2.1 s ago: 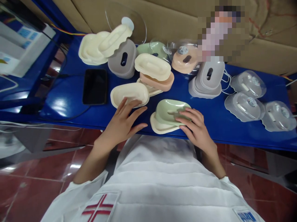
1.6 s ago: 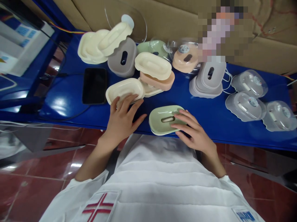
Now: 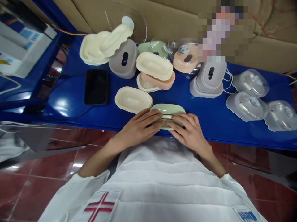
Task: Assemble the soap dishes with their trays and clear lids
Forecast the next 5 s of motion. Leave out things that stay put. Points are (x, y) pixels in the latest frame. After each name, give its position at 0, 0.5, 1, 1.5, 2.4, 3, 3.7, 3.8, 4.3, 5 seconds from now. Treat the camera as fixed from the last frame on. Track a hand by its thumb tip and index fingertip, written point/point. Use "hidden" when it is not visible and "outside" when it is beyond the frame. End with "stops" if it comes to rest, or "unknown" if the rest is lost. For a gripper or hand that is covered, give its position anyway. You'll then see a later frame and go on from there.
green soap dish: (168, 116) (167, 116) (167, 115) (165, 118) (164, 112) (164, 113) (212, 119) (224, 117) (233, 119) (233, 119)
cream tray: (134, 100) (134, 100) (134, 100) (134, 100) (134, 100) (134, 100) (127, 100) (129, 100) (147, 109) (155, 114)
clear lid with sticker: (187, 55) (187, 55) (182, 50) (166, 117) (164, 111) (164, 112) (215, 119) (227, 116) (236, 119) (236, 119)
peach soap dish: (187, 59) (187, 59) (187, 59) (187, 59) (187, 59) (187, 59) (187, 59) (187, 59) (187, 59) (176, 103)
left hand: (157, 128)/(165, 124) (158, 128)/(165, 123) (159, 131)/(165, 123) (158, 130)/(164, 115) (155, 125)/(161, 109) (156, 125)/(160, 113) (147, 115)/(150, 109) (149, 117)/(152, 111) (153, 125)/(161, 119) (154, 124)/(154, 106)
right hand: (170, 130)/(165, 123) (184, 91)/(190, 70) (182, 67)/(196, 57) (177, 133)/(176, 120) (174, 127)/(171, 109) (175, 126)/(171, 112) (210, 132)/(224, 120) (218, 131)/(236, 118) (182, 102)/(173, 93) (192, 123)/(187, 115)

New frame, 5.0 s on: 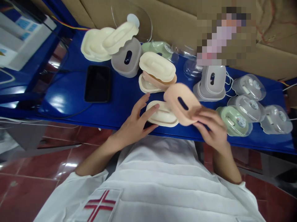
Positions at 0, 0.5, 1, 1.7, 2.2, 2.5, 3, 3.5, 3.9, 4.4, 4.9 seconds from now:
cream tray: (162, 114) (152, 109) (160, 121) hidden hidden hidden hidden hidden hidden hidden hidden
peach soap dish: (183, 104) (169, 108) (160, 109) (160, 110) (162, 115) (163, 118) (163, 117) (162, 116) (163, 116) (172, 121) (212, 123)
clear lid with sticker: (185, 51) (185, 51) (185, 51) (185, 51) (185, 51) (175, 60) (166, 116) (164, 116) (165, 116) (174, 121) (215, 123)
left hand: (156, 124)/(159, 106) (156, 122)/(160, 113) (156, 121)/(158, 105) (155, 122)/(163, 116) (156, 125)/(164, 120) (157, 130)/(161, 116) (156, 129)/(157, 110) (157, 129)/(161, 112) (157, 130)/(158, 112) (157, 131)/(163, 112) (157, 129)/(162, 119)
right hand: (194, 124)/(191, 116) (174, 127)/(170, 120) (171, 123)/(164, 117) (181, 99)/(174, 92) (187, 40)/(188, 46) (188, 71)/(179, 57) (167, 132)/(161, 117) (164, 131)/(157, 122) (164, 132)/(158, 122) (174, 135)/(171, 124) (206, 133)/(215, 123)

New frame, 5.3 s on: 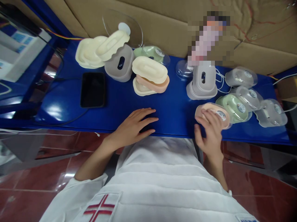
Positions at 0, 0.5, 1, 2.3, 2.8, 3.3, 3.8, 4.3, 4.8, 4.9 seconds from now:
grey soap dish: (204, 77) (197, 81) (160, 113) (150, 110) (154, 112) (158, 115) stops
grey soap dish: (200, 94) (183, 97) (186, 90) stops
cream tray: (150, 70) (150, 70) (150, 70) (163, 123) (160, 126) (159, 128) hidden hidden hidden hidden
clear lid with sticker: (184, 69) (184, 69) (184, 69) (184, 69) (184, 69) (184, 69) (184, 69) (188, 67) (184, 67) (183, 63)
left hand: (154, 130)/(158, 120) (153, 130)/(159, 118) (154, 128)/(155, 120) (146, 122)/(147, 117) (150, 124)/(149, 119) (153, 128)/(153, 122) (152, 127)/(154, 125) (152, 127)/(154, 125) (152, 127)/(154, 125) (152, 128)/(155, 123)
right hand: (197, 126)/(195, 114) (173, 112)/(173, 99) (169, 118)/(165, 108) (171, 130)/(165, 127) (170, 131)/(168, 126) (169, 130)/(165, 126) (172, 127)/(168, 121) (190, 72)/(188, 64) (189, 69)/(187, 61) (190, 70)/(189, 59)

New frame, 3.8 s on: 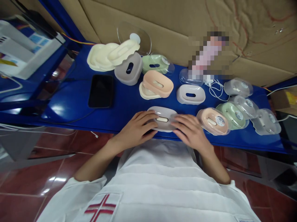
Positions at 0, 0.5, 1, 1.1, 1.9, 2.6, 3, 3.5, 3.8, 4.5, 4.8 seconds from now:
grey soap dish: (162, 119) (163, 119) (162, 119) (163, 119) (165, 118) (165, 117) (164, 117) (164, 116) (165, 118) (253, 104) (251, 108)
clear lid with sticker: (191, 76) (191, 76) (187, 75) (188, 72) (167, 114) (166, 115) (165, 115) (165, 115) (166, 117) (257, 103) (254, 107)
left hand: (155, 129)/(157, 127) (155, 130)/(157, 128) (155, 130)/(157, 127) (155, 130)/(159, 125) (155, 129)/(157, 116) (154, 128)/(152, 118) (154, 126)/(153, 116) (154, 126)/(155, 115) (153, 127)/(156, 116) (155, 131)/(161, 120) (155, 131)/(159, 123)
right hand: (174, 130)/(171, 124) (192, 80)/(190, 72) (192, 77)/(190, 70) (193, 78)/(192, 69) (171, 128)/(170, 117) (169, 130)/(164, 122) (170, 131)/(167, 119) (170, 131)/(169, 120) (167, 131)/(166, 115) (230, 119)/(267, 106) (235, 118)/(266, 109)

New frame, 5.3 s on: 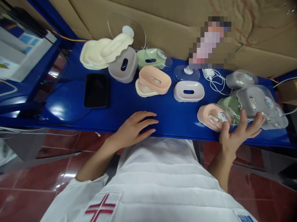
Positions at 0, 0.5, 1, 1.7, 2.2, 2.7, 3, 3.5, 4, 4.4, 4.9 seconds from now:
cream tray: (145, 90) (145, 90) (145, 90) (157, 109) (160, 111) (159, 113) (158, 122) (158, 121) hidden hidden hidden
peach soap dish: (155, 80) (155, 80) (155, 80) (155, 80) (157, 84) (159, 90) (161, 109) (158, 110) (157, 110) (154, 116) (154, 126)
clear lid with sticker: (187, 73) (187, 73) (187, 73) (187, 73) (187, 73) (187, 73) (187, 73) (187, 73) (187, 73) (168, 81) (154, 93)
left hand: (153, 129)/(158, 123) (153, 129)/(158, 123) (153, 128)/(157, 120) (152, 118)/(149, 118) (148, 101)/(154, 89) (150, 105)/(154, 102) (154, 123)/(154, 118) (155, 121)/(155, 118) (152, 120)/(152, 119) (151, 126)/(150, 123) (146, 136)/(152, 132)
right hand: (219, 122)/(240, 111) (224, 118)/(244, 107) (202, 113)/(204, 103) (171, 120)/(166, 107) (166, 126)/(165, 108) (168, 124)/(178, 101) (167, 125)/(164, 113) (168, 123)/(163, 114) (171, 92)/(175, 76) (162, 94)/(158, 82) (156, 103)/(149, 88)

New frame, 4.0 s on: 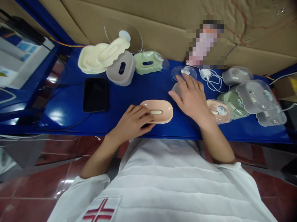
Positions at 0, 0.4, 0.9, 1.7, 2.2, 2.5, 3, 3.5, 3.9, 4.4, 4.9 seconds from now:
peach soap dish: (156, 112) (153, 118) (154, 128) (157, 112) (157, 111) (157, 111) (167, 113) (264, 136) (259, 126) stops
clear lid with sticker: (183, 73) (166, 83) (153, 95) (160, 110) (159, 110) (159, 109) (169, 112) (271, 136) (263, 126) stops
left hand: (152, 122)/(152, 121) (151, 128)/(150, 125) (147, 138)/(152, 134) (155, 124)/(154, 112) (154, 125)/(153, 113) (154, 123)/(154, 113) (152, 126)/(154, 109) (153, 123)/(155, 119) (153, 123)/(155, 120) (153, 122)/(156, 117) (137, 96)/(128, 74)
right hand: (170, 93)/(173, 77) (160, 95)/(157, 84) (155, 105)/(147, 90) (164, 124)/(155, 113) (164, 125)/(158, 113) (164, 125)/(160, 113) (171, 127)/(173, 112) (244, 139)/(282, 142) (236, 127)/(275, 131) (218, 129)/(236, 124) (173, 118)/(171, 104)

